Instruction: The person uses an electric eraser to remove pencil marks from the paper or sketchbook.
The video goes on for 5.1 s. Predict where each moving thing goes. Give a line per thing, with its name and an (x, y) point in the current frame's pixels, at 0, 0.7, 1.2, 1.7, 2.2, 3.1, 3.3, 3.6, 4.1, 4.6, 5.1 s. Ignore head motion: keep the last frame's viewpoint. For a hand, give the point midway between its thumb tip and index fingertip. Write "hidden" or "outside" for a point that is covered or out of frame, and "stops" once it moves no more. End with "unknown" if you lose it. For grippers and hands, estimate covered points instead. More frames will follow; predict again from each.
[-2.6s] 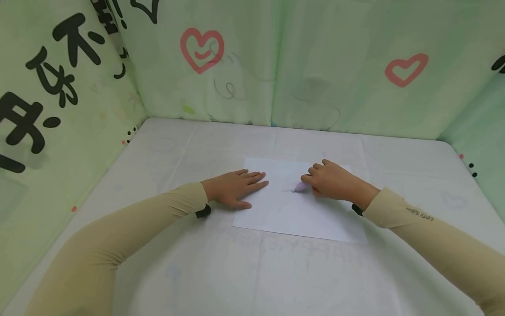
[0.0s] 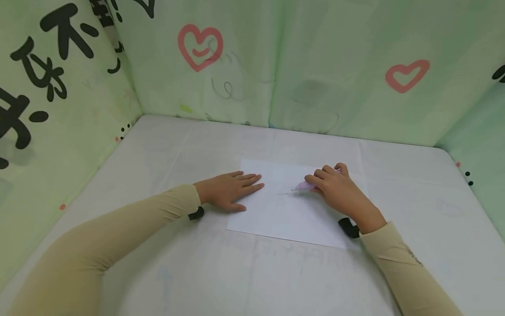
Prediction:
lilac electric eraser: (308, 185) (304, 188) (299, 187) (299, 184) (299, 184) (297, 187) (298, 184) (296, 187) stops
right hand: (316, 185) (313, 188) (309, 186) (307, 182) stops

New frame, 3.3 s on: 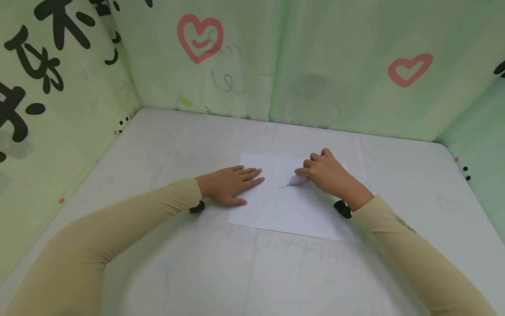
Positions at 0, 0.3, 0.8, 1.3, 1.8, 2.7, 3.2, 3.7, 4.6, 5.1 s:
lilac electric eraser: (298, 179) (297, 182) (296, 181) (295, 181) (294, 181) (291, 180) (286, 181) (288, 179) (292, 181) (295, 178)
right hand: (307, 178) (306, 177) (305, 177) (305, 175) (304, 176) (300, 177) (296, 177) (298, 178) (302, 177) (305, 177)

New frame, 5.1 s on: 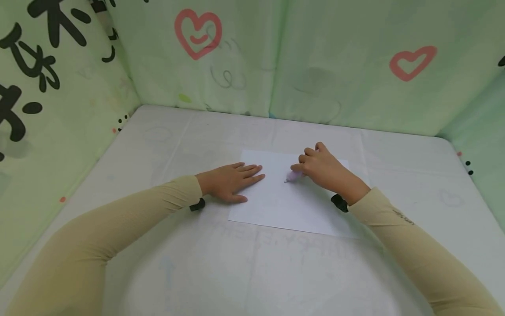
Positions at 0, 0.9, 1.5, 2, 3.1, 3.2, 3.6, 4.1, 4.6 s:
lilac electric eraser: (295, 176) (300, 178) (305, 177) (305, 178) (308, 172) (311, 170) (318, 172) (385, 170) (405, 196)
right hand: (305, 175) (311, 173) (315, 173) (315, 173) (316, 168) (320, 169) (327, 170) (385, 173) (406, 197)

